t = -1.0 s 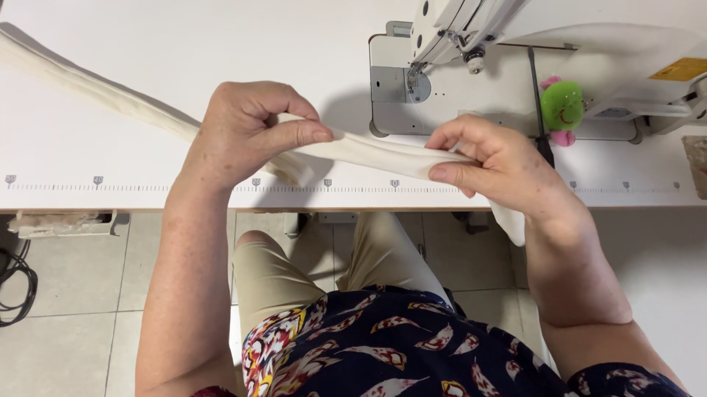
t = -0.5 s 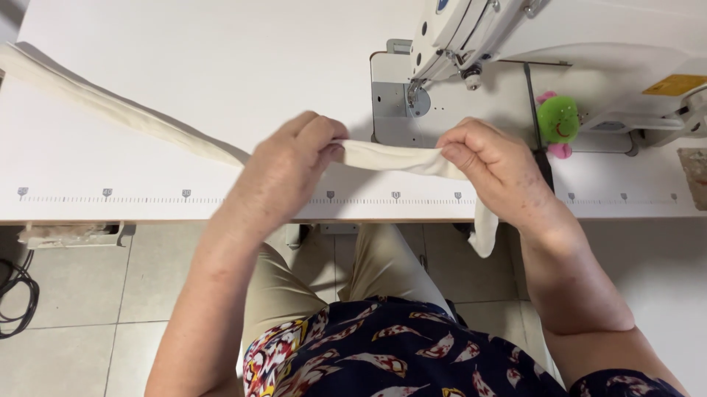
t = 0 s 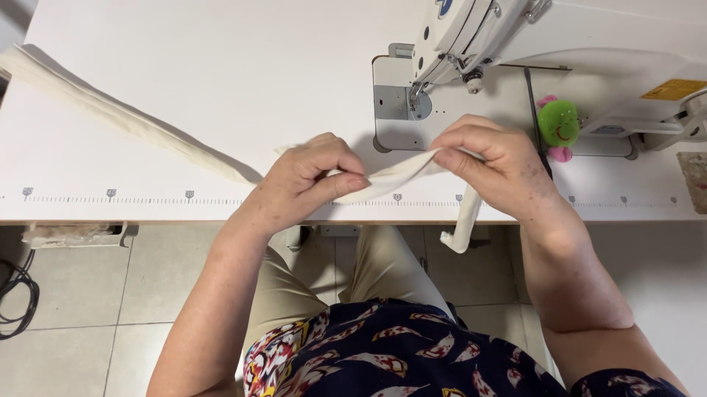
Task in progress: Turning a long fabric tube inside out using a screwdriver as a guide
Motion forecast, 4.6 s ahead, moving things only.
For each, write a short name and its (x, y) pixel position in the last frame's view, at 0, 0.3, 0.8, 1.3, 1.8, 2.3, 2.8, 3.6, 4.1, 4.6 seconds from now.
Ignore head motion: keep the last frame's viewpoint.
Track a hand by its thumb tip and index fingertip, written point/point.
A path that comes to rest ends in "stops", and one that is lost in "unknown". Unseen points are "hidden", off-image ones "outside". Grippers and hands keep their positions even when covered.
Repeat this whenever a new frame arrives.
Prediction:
long cream fabric tube: (376, 183) (385, 167) (389, 167) (393, 170) (379, 170) (378, 175) (371, 163) (384, 201) (399, 198) (377, 202)
left hand: (366, 179)/(370, 178) (396, 172)/(384, 161) (371, 171)/(364, 174) (371, 166)/(385, 157) (360, 168)/(366, 160) (362, 175)/(357, 170) (353, 164)/(347, 161) (363, 201)/(362, 203) (381, 201)/(380, 202) (355, 218)/(349, 202)
right hand: (436, 152)/(427, 151) (427, 147)/(421, 158) (439, 170)/(439, 146) (427, 169)/(423, 150) (451, 175)/(439, 153) (446, 181)/(434, 159) (437, 166)/(435, 152) (427, 185)/(431, 190) (419, 200)/(418, 194) (438, 220)/(448, 208)

